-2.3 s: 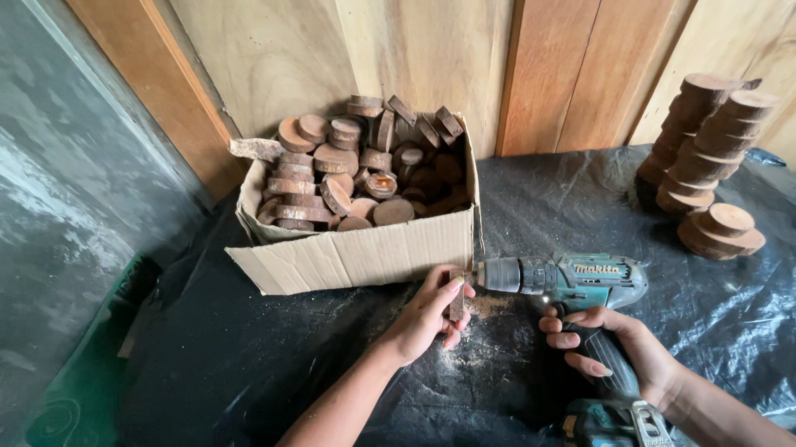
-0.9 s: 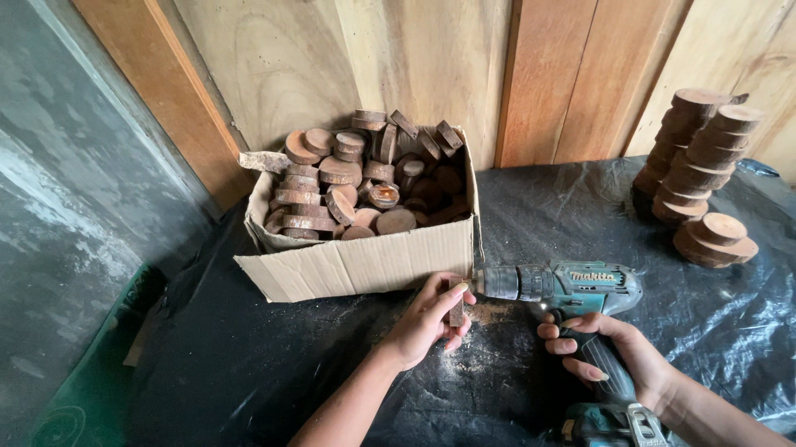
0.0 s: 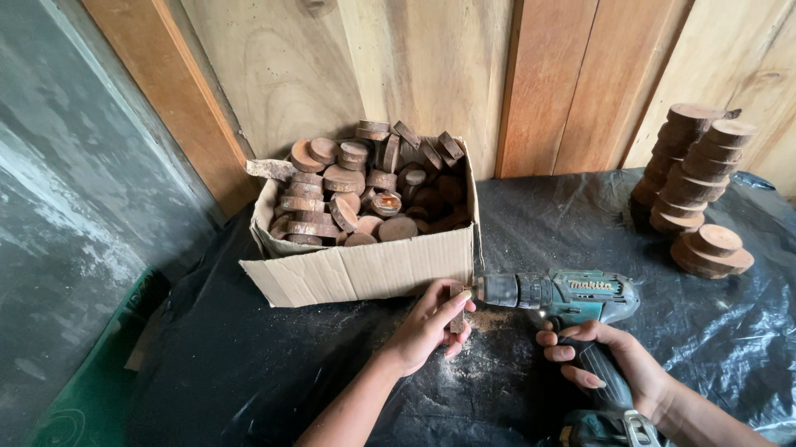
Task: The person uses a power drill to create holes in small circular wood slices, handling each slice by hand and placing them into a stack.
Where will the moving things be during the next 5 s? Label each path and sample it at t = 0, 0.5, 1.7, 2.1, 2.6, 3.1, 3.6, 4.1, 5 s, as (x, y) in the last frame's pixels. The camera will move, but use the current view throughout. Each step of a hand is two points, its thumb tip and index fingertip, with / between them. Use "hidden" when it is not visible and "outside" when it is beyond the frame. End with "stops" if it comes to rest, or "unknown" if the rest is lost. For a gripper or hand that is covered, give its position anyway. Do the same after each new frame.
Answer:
left hand: (465, 298)/(469, 300) (469, 302)/(469, 298) (468, 313)/(470, 297) (464, 316)/(470, 296) (454, 306)/(471, 290) (453, 308)/(469, 290) (456, 306)/(471, 291) (454, 302)/(471, 292) (452, 301)/(470, 293)

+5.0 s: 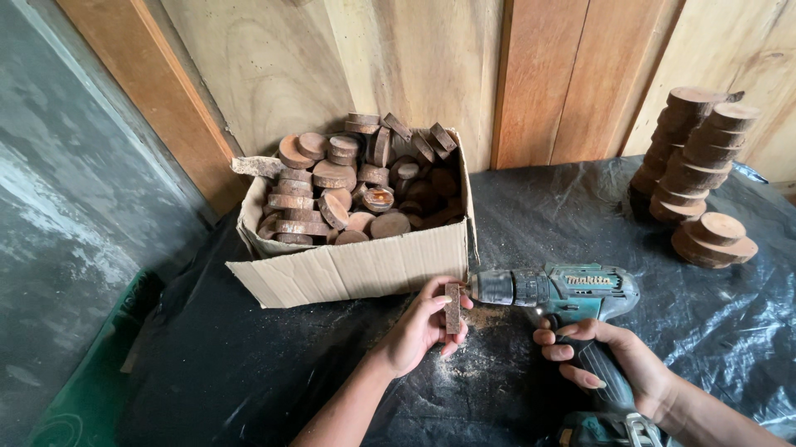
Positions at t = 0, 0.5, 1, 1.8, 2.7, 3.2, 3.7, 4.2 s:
left hand: (446, 299)/(465, 290) (449, 299)/(465, 289) (450, 300)/(465, 290) (451, 303)/(468, 290) (461, 303)/(470, 293) stops

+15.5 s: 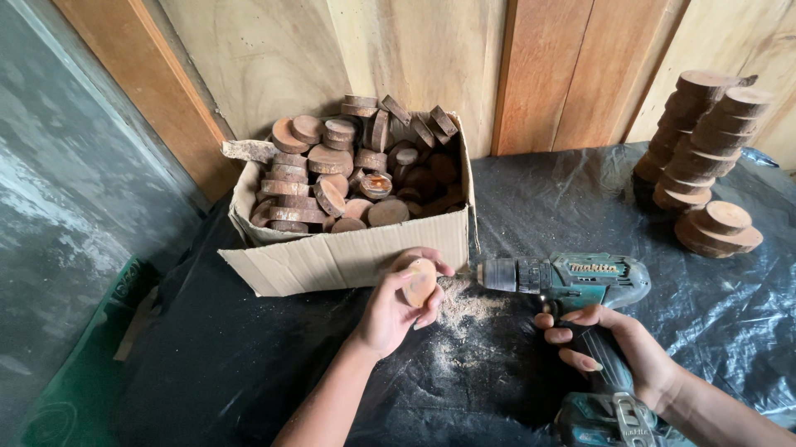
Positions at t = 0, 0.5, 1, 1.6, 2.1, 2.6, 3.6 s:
teal Makita cordless drill: (587, 294) (578, 291) (576, 288) (571, 288) (602, 287) stops
small round wood slice: (418, 283) (413, 285) (435, 287) (429, 284) (487, 282) (577, 255) (715, 200)
left hand: (417, 272)/(440, 266) (437, 273)/(440, 270) (466, 306)/(435, 270) (415, 265)/(424, 269) (482, 268)/(479, 266) (554, 236)/(565, 236) (450, 283)/(438, 254)
right hand: (570, 321)/(550, 326) (566, 314)/(539, 321) (560, 305)/(545, 321) (560, 301)/(562, 283) (565, 329)/(539, 250) (597, 286)/(564, 249) (680, 204)/(738, 214)

